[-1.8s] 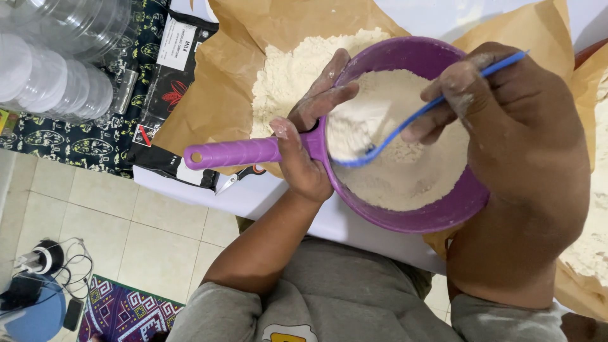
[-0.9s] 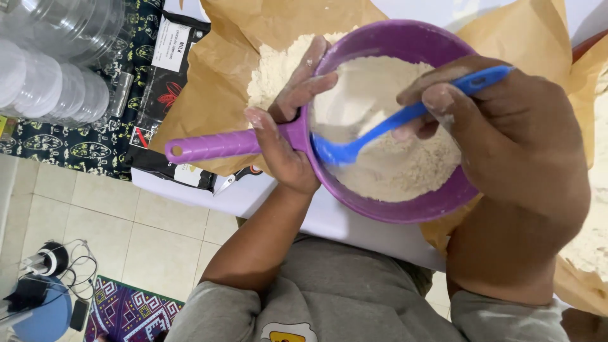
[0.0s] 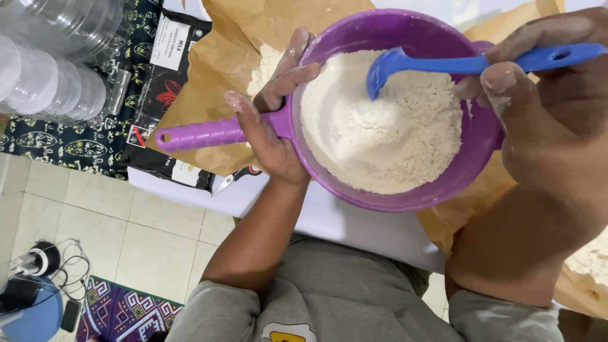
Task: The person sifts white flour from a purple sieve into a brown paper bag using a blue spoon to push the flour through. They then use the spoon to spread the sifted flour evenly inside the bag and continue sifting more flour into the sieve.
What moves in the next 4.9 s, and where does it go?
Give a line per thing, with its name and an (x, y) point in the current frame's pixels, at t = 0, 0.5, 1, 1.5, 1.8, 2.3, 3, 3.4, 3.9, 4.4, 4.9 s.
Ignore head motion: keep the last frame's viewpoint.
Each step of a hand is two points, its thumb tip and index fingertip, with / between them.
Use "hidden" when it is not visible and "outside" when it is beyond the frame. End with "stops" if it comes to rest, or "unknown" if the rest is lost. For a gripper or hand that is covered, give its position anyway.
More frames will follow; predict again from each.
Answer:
purple plastic sieve: (386, 112) (373, 104) (375, 106) (367, 101) (372, 102) (378, 111) (386, 122) (378, 111) (386, 115) (374, 109) (379, 115)
blue plastic spoon: (470, 65) (459, 75) (461, 67) (454, 75) (450, 111) (413, 140) (403, 103) (467, 62) (462, 65) (472, 65) (465, 100)
left hand: (233, 98)/(315, 75) (213, 97)/(297, 71) (215, 97)/(303, 73) (212, 92)/(294, 67) (225, 91)/(309, 69) (241, 96)/(323, 82) (255, 106)/(336, 92) (233, 109)/(316, 86) (238, 103)/(323, 85) (222, 98)/(303, 77) (233, 103)/(315, 86)
right hand: (491, 53)/(505, 52) (466, 80)/(490, 61) (490, 73)/(481, 69) (493, 75)/(468, 76) (469, 87)/(466, 101) (428, 107)/(410, 130) (426, 64)/(425, 92) (558, 26)/(507, 48) (546, 26)/(515, 48) (518, 59)/(503, 59) (576, 91)/(516, 89)

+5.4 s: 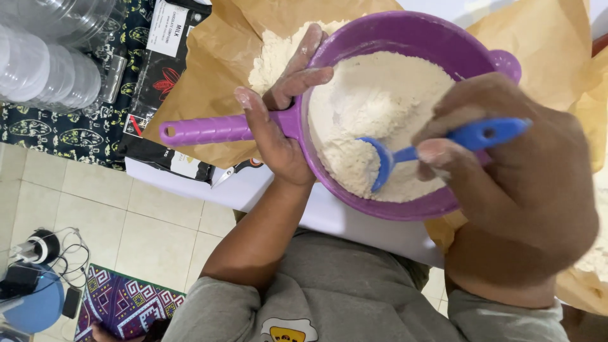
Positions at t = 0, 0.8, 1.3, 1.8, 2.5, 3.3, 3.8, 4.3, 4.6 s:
purple plastic sieve: (394, 117) (382, 105) (384, 107) (391, 117) (396, 126) (391, 111) (390, 109) (382, 106) (396, 118)
blue plastic spoon: (437, 144) (486, 129) (488, 96) (437, 76) (426, 91) (487, 47) (438, 130) (450, 126) (419, 127)
left hand: (243, 94)/(330, 80) (225, 95)/(315, 72) (224, 97)/(313, 76) (236, 105)/(327, 81) (244, 104)/(335, 88) (224, 100)/(319, 76) (239, 92)/(328, 72) (239, 96)/(327, 73) (259, 104)/(344, 76)
right hand: (427, 142)/(426, 155) (544, 80)/(507, 100) (532, 75)/(498, 86) (469, 61)/(442, 57) (449, 87)/(438, 77) (535, 34)/(513, 45) (456, 100)/(446, 116) (460, 89)/(468, 111) (409, 100)/(432, 106)

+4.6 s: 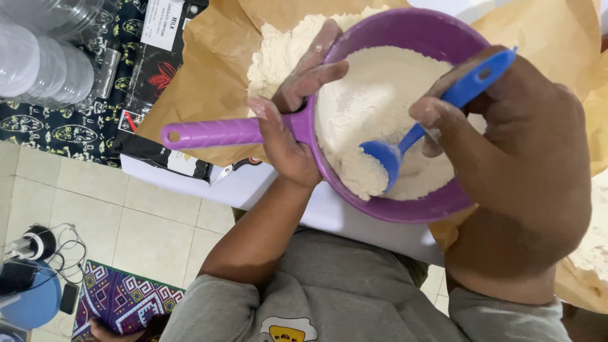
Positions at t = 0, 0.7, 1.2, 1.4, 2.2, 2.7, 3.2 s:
purple plastic sieve: (399, 117) (402, 122) (401, 113) (405, 117) (372, 88) (375, 93) (394, 107)
blue plastic spoon: (423, 125) (429, 115) (494, 66) (479, 53) (446, 109) (439, 127) (465, 57)
left hand: (256, 101)/(345, 72) (255, 109)/(347, 69) (241, 101)/(329, 62) (248, 101)/(335, 65) (210, 85)/(293, 46) (223, 84)/(308, 48) (246, 96)/(332, 69)
right hand: (412, 98)/(436, 104) (444, 78)/(441, 99) outside/(560, 29) (544, 43)/(515, 49) (474, 93)/(455, 91) (465, 88)/(451, 117) (516, 10)/(502, 35)

